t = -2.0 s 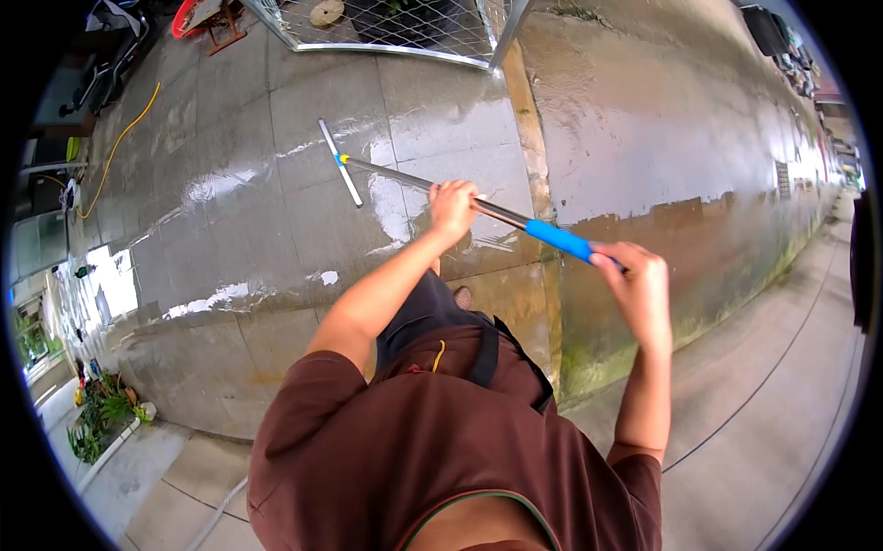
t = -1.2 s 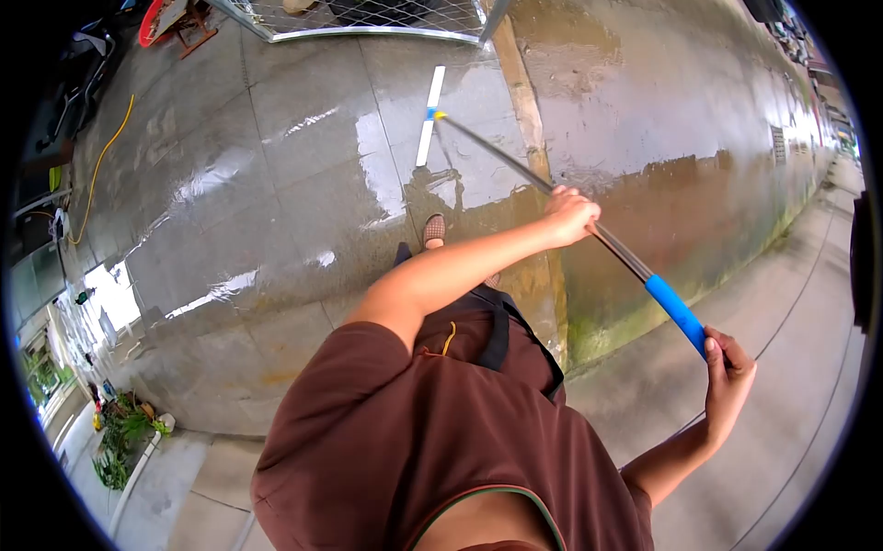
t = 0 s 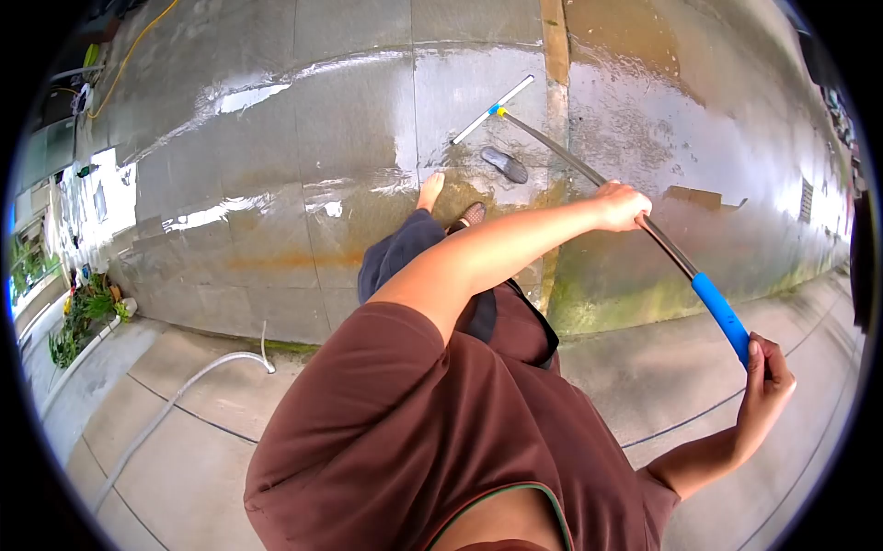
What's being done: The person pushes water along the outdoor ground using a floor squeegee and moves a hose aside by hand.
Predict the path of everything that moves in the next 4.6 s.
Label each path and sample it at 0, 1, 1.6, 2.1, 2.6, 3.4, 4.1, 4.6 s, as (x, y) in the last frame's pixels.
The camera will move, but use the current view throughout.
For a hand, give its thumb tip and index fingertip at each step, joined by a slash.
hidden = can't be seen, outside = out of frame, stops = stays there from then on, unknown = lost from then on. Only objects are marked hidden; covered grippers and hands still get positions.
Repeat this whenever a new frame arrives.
floor squeegee with blue grip: (590, 176) (611, 200) (529, 194) (585, 94) (624, 88) (523, 194) (260, 241) (205, 268)
left hand: (639, 227)/(639, 218) (616, 249)/(618, 242) (496, 186)/(501, 183) (605, 132)/(615, 130) (663, 140)/(664, 135) (578, 196)/(584, 192) (322, 209)/(321, 207) (245, 218)/(244, 214)
right hand: (756, 340)/(753, 340) (706, 388)/(712, 395) (643, 270)/(649, 263) (754, 190)/(755, 189) (809, 231)/(805, 228) (737, 248)/(733, 240) (331, 211)/(337, 201) (164, 224)/(167, 216)

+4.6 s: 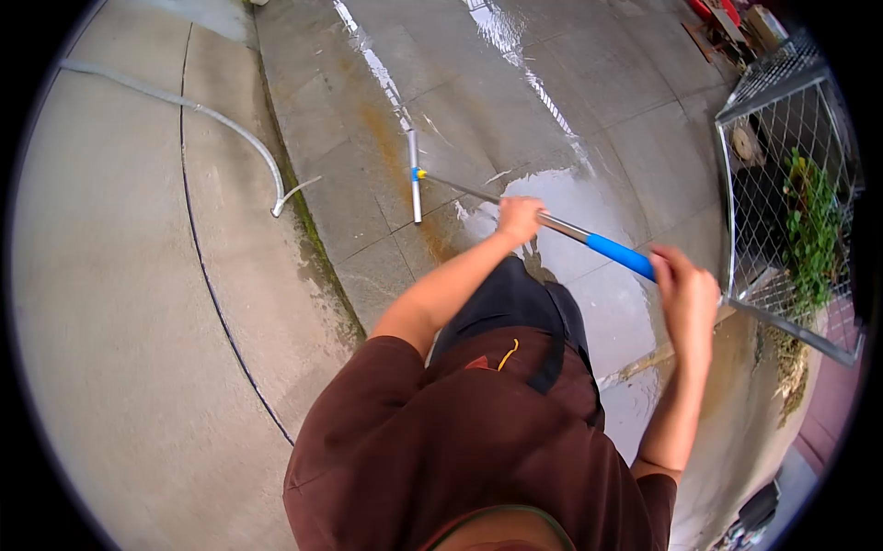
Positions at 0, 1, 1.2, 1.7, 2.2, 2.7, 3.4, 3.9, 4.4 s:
floor squeegee with blue grip: (494, 201) (467, 71) (446, 58) outside outside outside outside outside outside
left hand: (539, 216)/(542, 213) (483, 106)/(482, 99) (460, 88)/(458, 84) outside outside outside outside outside outside
right hand: (658, 258)/(660, 253) (569, 84)/(571, 76) (537, 42)/(535, 36) outside outside outside outside outside outside

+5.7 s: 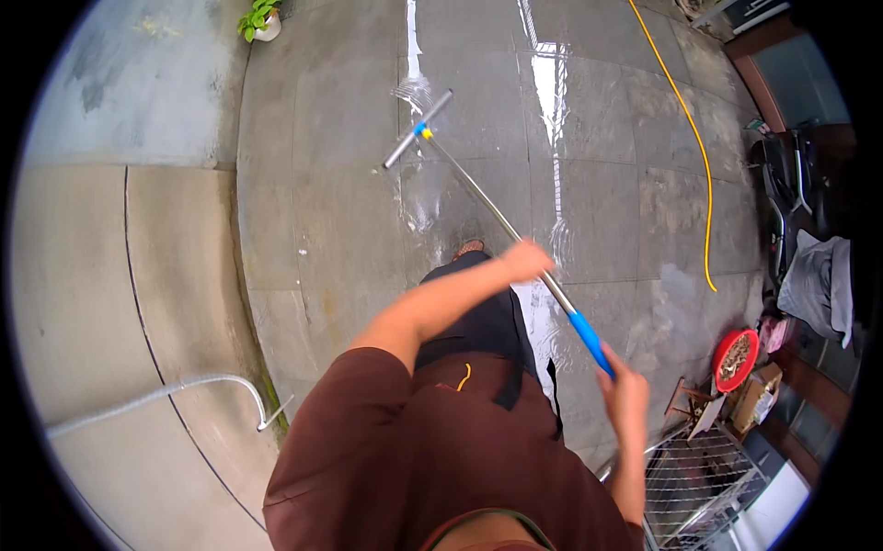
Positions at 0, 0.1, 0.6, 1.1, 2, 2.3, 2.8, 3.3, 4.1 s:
floor squeegee with blue grip: (508, 229) (474, 165) (539, 173) (663, 307) (707, 375) (734, 365) (785, 309) (791, 282) (811, 274)
yellow hose: (686, 110) (686, 110) (686, 110) (686, 110) (686, 110) (827, 271) (825, 241) (832, 217) (834, 197)
left hand: (539, 270)/(536, 271) (491, 206)/(493, 205) (552, 226)/(554, 224) (627, 364)/(632, 364) (664, 401)/(664, 405) (701, 383)/(700, 387) (762, 321)/(761, 324) (768, 301)/(768, 304) (794, 300)/(795, 302)
right hand: (601, 375)/(607, 347) (538, 298)/(548, 268) (613, 321)/(623, 297) (649, 470)/(662, 458) (684, 471)/(685, 468) (720, 437)/(720, 436) (784, 362)/(785, 360) (795, 350)/(795, 347) (825, 339)/(825, 336)

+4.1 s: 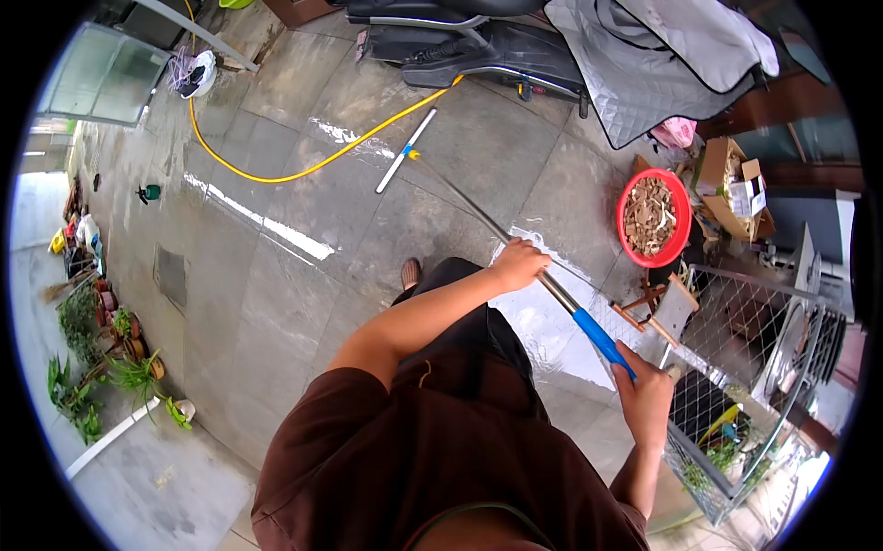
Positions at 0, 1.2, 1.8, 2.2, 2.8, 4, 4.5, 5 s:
floor squeegee with blue grip: (498, 231) (380, 191) (458, 238) (507, 154) (444, 167) (364, 202) (360, 193) (326, 144)
yellow hose: (276, 180) (221, 159) (240, 162) (251, 168) (240, 187) (237, 198) (206, 190) (253, 215)
left hand: (536, 272)/(542, 269) (433, 232)/(432, 228) (513, 304)/(509, 293) (559, 202)/(563, 200) (507, 211)/(510, 204) (422, 226)/(414, 227) (426, 226)/(426, 221) (366, 174)/(367, 158)
right hand: (616, 365)/(622, 344) (486, 286)/(493, 268) (611, 414)/(620, 385) (621, 301)/(627, 260) (595, 284)/(593, 239) (477, 259)/(476, 237) (520, 284)/(518, 255) (377, 209)/(381, 189)

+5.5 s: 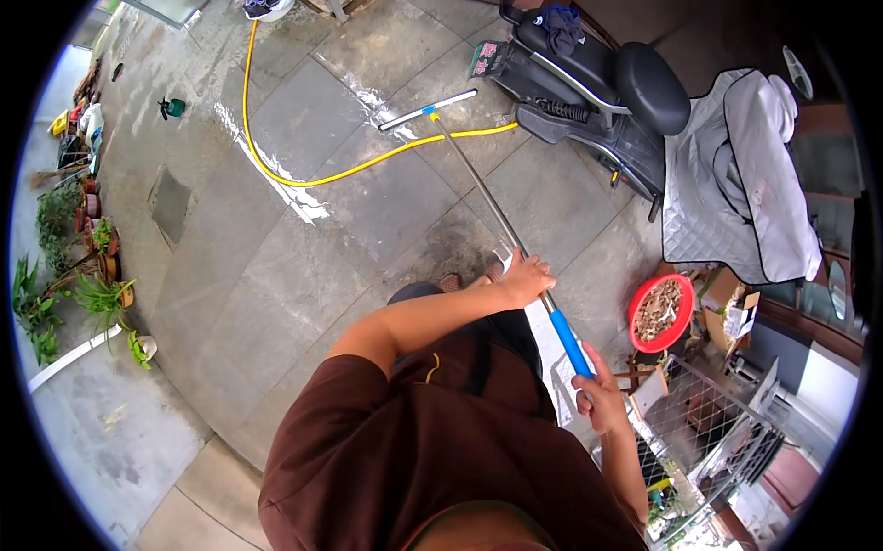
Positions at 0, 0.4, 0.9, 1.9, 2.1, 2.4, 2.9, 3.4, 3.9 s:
floor squeegee with blue grip: (509, 231) (458, 83) (496, 87) (421, 23) (409, 36) (363, 152) (339, 314) (357, 299) (318, 254)
yellow hose: (292, 183) (292, 183) (292, 183) (292, 183) (292, 183) (292, 183) (292, 183) (309, 210) (256, 209)
left hand: (535, 295)/(544, 289) (464, 123)/(471, 111) (520, 147)/(530, 142) (420, 64)/(432, 60) (405, 85)/(421, 78) (348, 207)/(363, 215) (357, 310)/(363, 311) (383, 286)/(381, 269) (341, 240)/(338, 224)
right hand: (577, 383)/(585, 346) (483, 166)/(492, 150) (559, 179)/(562, 173) (398, 71)/(412, 75) (378, 94)/(395, 96) (312, 272)/(330, 264) (237, 431)/(263, 430) (280, 417)/(309, 409) (274, 357)/(294, 342)

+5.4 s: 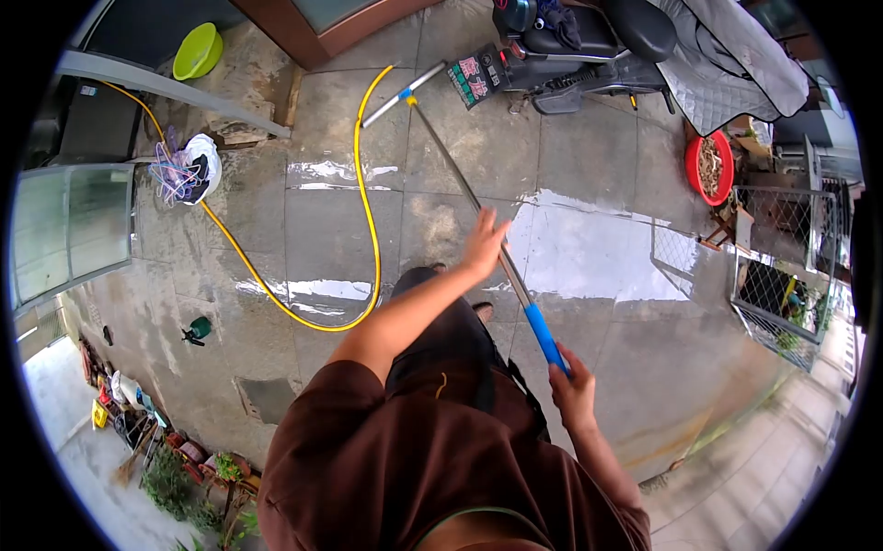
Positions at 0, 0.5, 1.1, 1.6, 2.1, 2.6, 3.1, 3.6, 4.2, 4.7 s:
floor squeegee with blue grip: (479, 211) (458, 128) (460, 114) (461, 179) (448, 191) (507, 328) (493, 340) (438, 266) (370, 291) (331, 394)
yellow hose: (331, 328) (331, 328) (331, 328) (331, 328) (331, 328) (351, 379) (341, 342) stops
left hand: (508, 246)/(507, 222) (461, 168)/(471, 143) (449, 165)/(462, 134) (460, 237)/(480, 208) (449, 243)/(468, 221) (513, 365)/(528, 359) (514, 365)/(520, 356) (474, 293)/(475, 285) (456, 290)/(443, 284) (378, 362)/(373, 364)
right hand: (550, 370)/(555, 349) (477, 222)/(487, 207) (466, 191)/(473, 177) (478, 296)/(492, 276) (476, 301)/(485, 283) (539, 438)/(541, 419) (550, 454)/(556, 433) (536, 405)/(535, 372) (549, 452)/(527, 424) (440, 442)/(412, 427)

